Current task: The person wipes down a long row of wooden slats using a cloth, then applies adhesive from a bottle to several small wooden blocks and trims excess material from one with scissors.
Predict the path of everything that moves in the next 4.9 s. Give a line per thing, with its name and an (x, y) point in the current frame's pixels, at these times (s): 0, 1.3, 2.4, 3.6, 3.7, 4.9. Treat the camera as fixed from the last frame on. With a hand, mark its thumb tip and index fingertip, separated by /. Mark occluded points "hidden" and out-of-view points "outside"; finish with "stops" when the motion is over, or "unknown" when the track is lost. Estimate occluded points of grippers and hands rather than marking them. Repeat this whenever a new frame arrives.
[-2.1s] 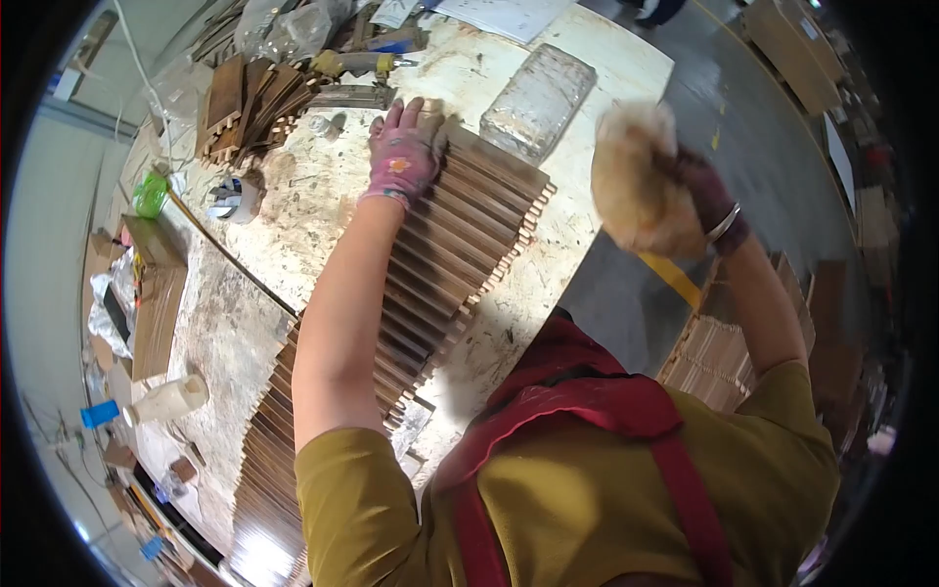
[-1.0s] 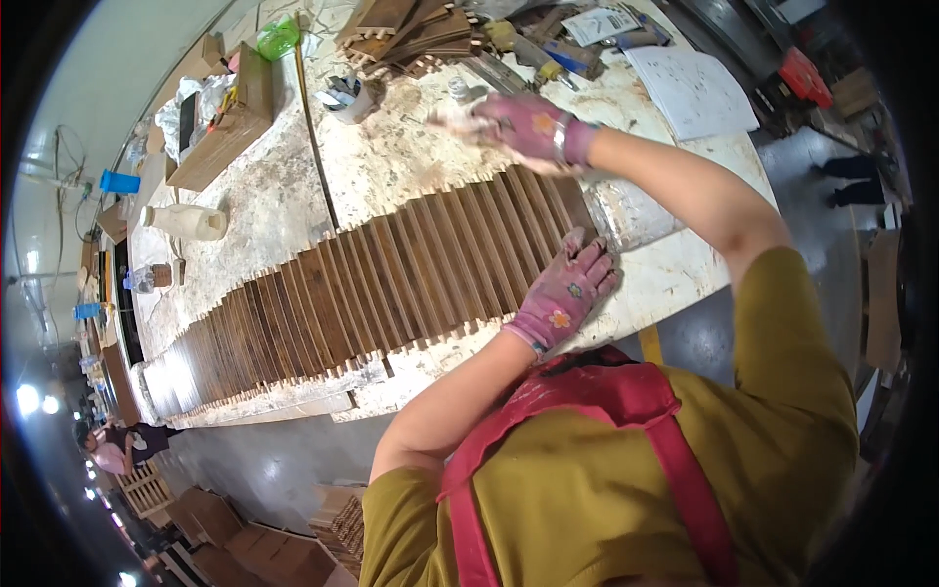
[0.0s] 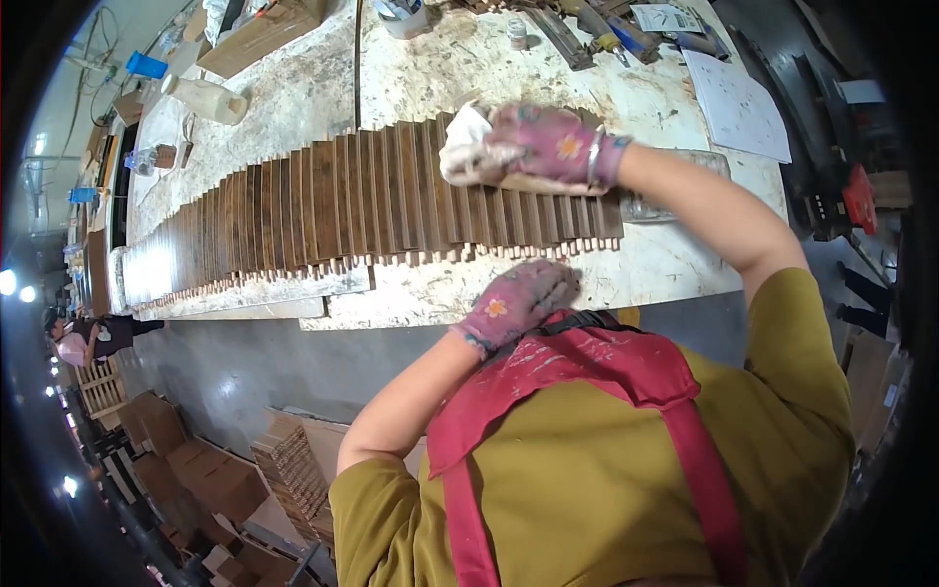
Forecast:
stained white cloth: (472, 150) (411, 116) (353, 224) (274, 197) (274, 226) (267, 150)
left hand: (562, 294)/(573, 274) (489, 284)/(497, 256) (427, 292)/(426, 264) (366, 286)/(369, 271) (365, 291)/(368, 275) (337, 289)/(345, 275)
right hand: (519, 167)/(494, 146) (434, 114)/(427, 110) (384, 232)/(352, 229) (295, 217)/(295, 216) (297, 241)/(292, 240) (275, 190)/(273, 186)

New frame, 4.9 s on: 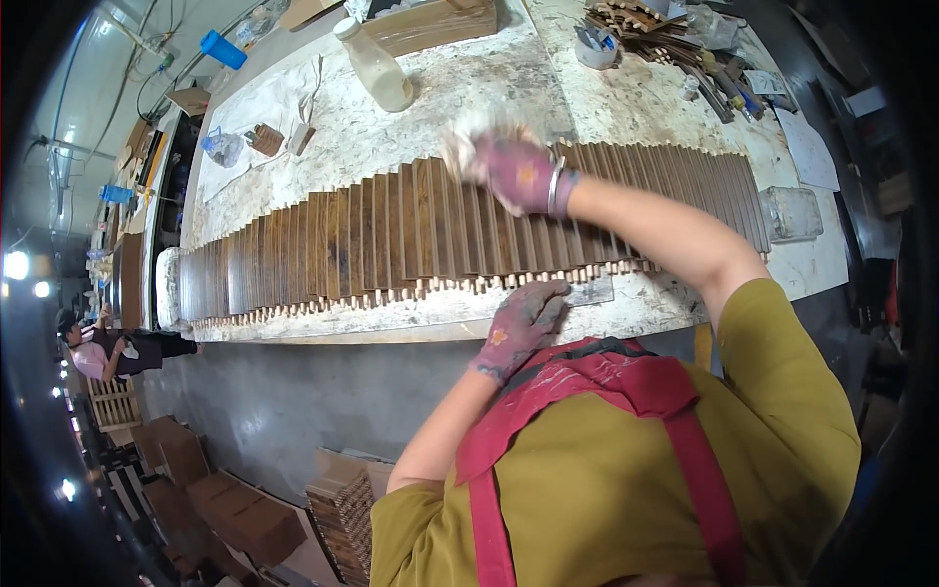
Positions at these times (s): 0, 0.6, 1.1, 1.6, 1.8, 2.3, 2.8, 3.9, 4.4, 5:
stained white cloth: (477, 144) (428, 268) (382, 223) (371, 172) (382, 266) (359, 306) (331, 263) (296, 206) (284, 269) (256, 290)
left hand: (557, 305)/(559, 292) (489, 308)/(494, 303) (468, 305)/(472, 300) (457, 303)/(463, 297) (455, 313)/(461, 305) (421, 315)/(421, 308) (409, 325)/(409, 312) (344, 314)/(352, 307) (341, 319)/(350, 316) (319, 329)/(325, 322)
right hand: (485, 190)/(477, 187) (436, 251)/(425, 245) (397, 210)/(392, 217) (387, 186)/(394, 189) (408, 262)/(388, 253) (368, 280)/(359, 278) (330, 239)/(330, 243) (310, 229)/(303, 225) (304, 277)/(303, 271) (270, 286)/(263, 276)

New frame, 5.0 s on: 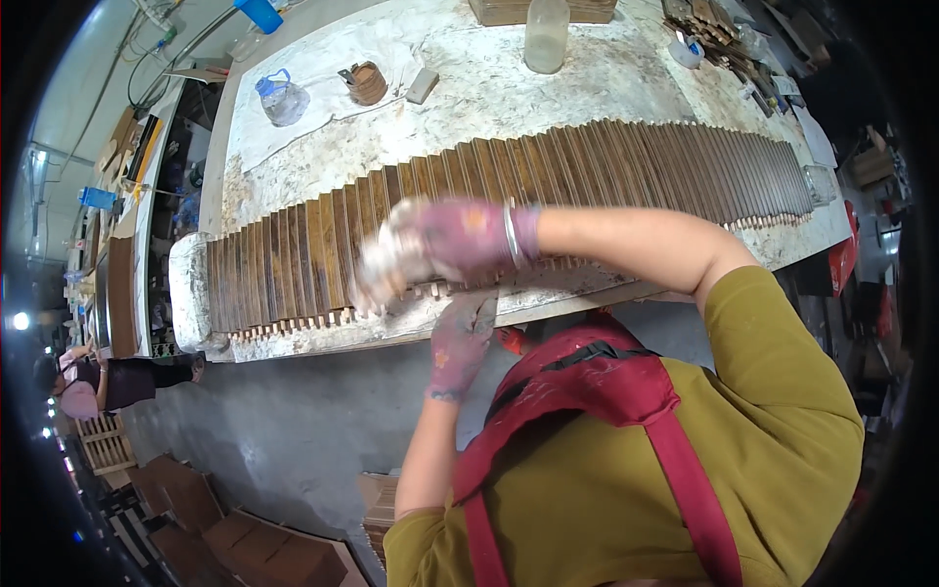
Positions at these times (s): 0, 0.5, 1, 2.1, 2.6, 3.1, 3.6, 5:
stained white cloth: (393, 258) (402, 184) (358, 160) (349, 302) (338, 321) (311, 304) (285, 253) (254, 262)
left hand: (492, 305)/(490, 297) (486, 305)/(487, 294) (435, 303)/(433, 293) (412, 325)/(409, 319) (397, 331)/(396, 327) (356, 335)/(359, 336) (335, 338)/(331, 331) (257, 337)/(243, 334)
right hand: (423, 250)/(405, 238) (431, 186)/(416, 184) (382, 179)/(370, 172) (368, 292)/(353, 292) (329, 291)/(313, 283) (298, 276)/(291, 272) (260, 247)/(263, 241) (220, 250)/(224, 249)

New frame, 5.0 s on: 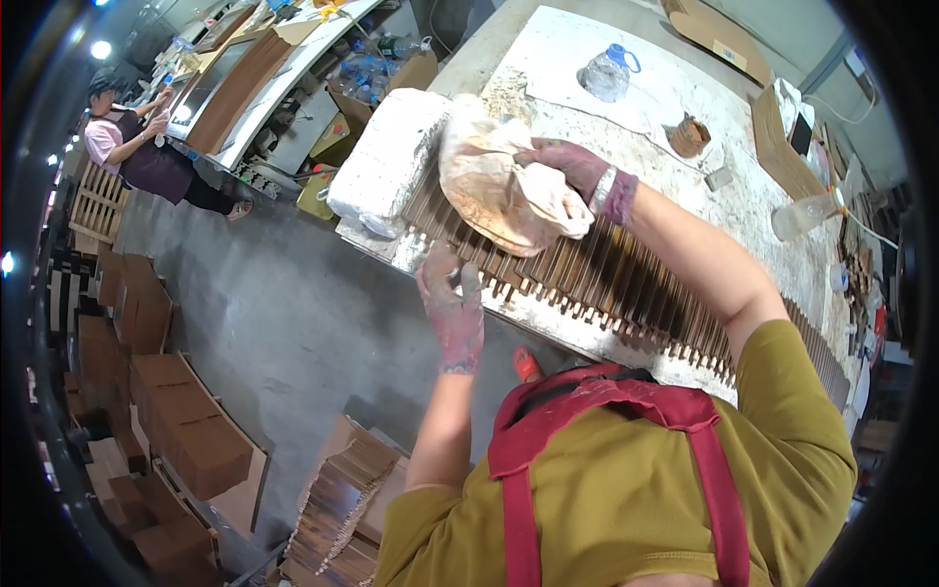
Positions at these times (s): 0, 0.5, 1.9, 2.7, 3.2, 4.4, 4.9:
stained white cloth: (499, 188) (548, 223) (518, 87) (510, 227) (531, 211) stops
brown notched wooden slat: hidden hidden hidden hidden (447, 178) (464, 145) (566, 48)
left hand: (471, 267)/(448, 250) (498, 229)/(480, 203) (480, 233)/(412, 225) (457, 245)/(401, 232) (487, 246)/(439, 221) (483, 254)/(453, 222) (455, 240)/(432, 213)
right hand: (521, 157)/(512, 156) (563, 203)/(542, 182) (508, 83)/(509, 61) (531, 226)/(513, 195) (474, 135)/(478, 140) (474, 112)/(459, 101) (583, 48)/outside

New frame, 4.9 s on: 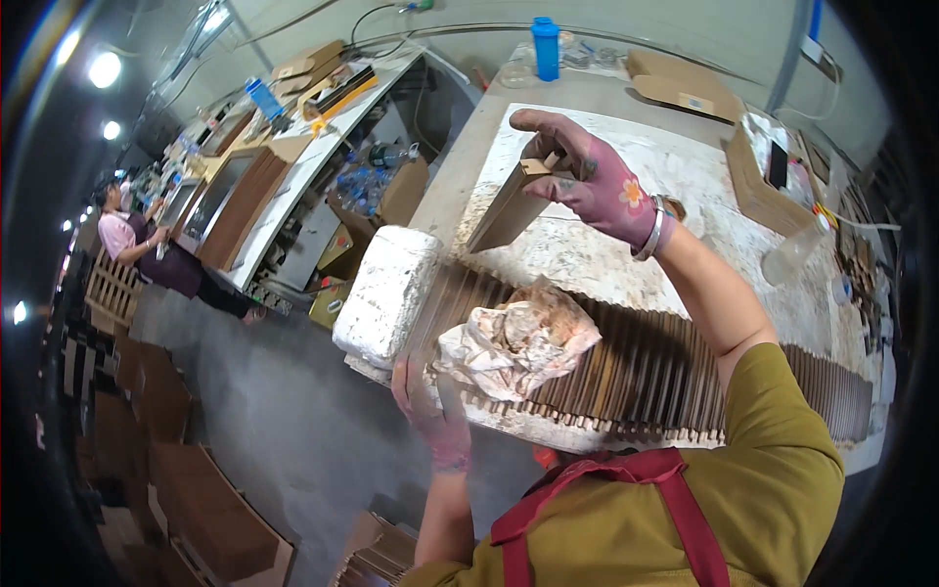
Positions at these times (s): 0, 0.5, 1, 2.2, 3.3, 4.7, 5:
brown notched wooden slat: (509, 208) (708, 344) (780, 414) (792, 476) (786, 465) hidden hidden
left hand: (445, 377)/(423, 355) (693, 320)/(705, 286) (796, 379)/(804, 374) (792, 473)/(811, 455) (804, 466)/(820, 452) (794, 475)/(809, 459) (791, 474)/(808, 460)
right hand: (529, 195)/(514, 126) (713, 346)/(718, 232) (793, 401)/(806, 344) (816, 470)/(813, 460) (842, 282)/(839, 273) (829, 273)/(829, 269) (829, 269)/(826, 265)

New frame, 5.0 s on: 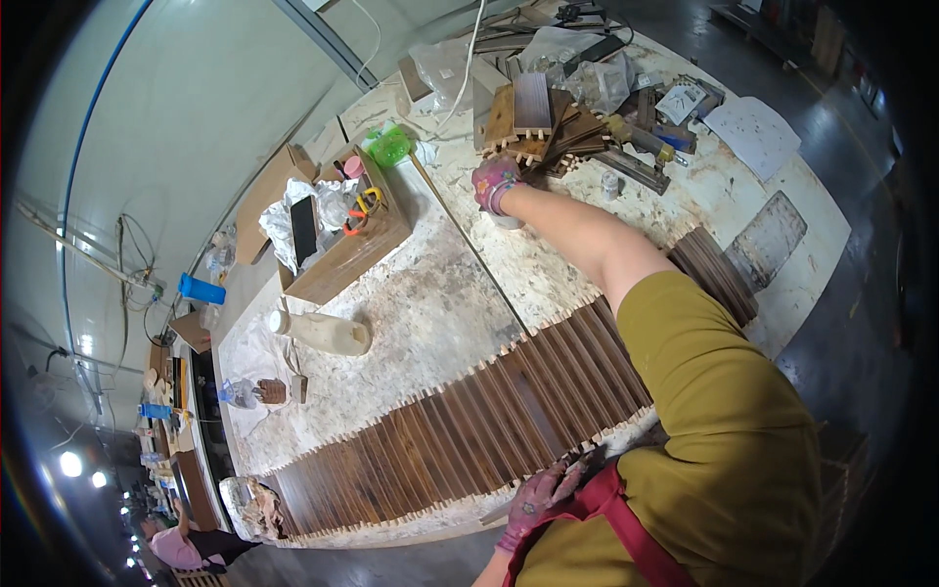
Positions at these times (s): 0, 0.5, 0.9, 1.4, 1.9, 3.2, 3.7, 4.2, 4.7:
small white glue bottle: hidden hidden (655, 423) (614, 511) (624, 489) (600, 466) (592, 466) (590, 471) (586, 473)
left hand: (563, 490)/(581, 466) (562, 486)/(579, 462) (558, 485)/(570, 457) (561, 485)/(565, 462) (558, 487)/(563, 465) stops
right hand: (486, 186)/(485, 182) (463, 168)/(465, 160) (664, 389)/(656, 386) (612, 494)/(600, 493) (632, 502)/(603, 472) (608, 470)/(588, 457) (606, 467)/(586, 457) (604, 464)/(589, 459) (597, 468)/(590, 460)

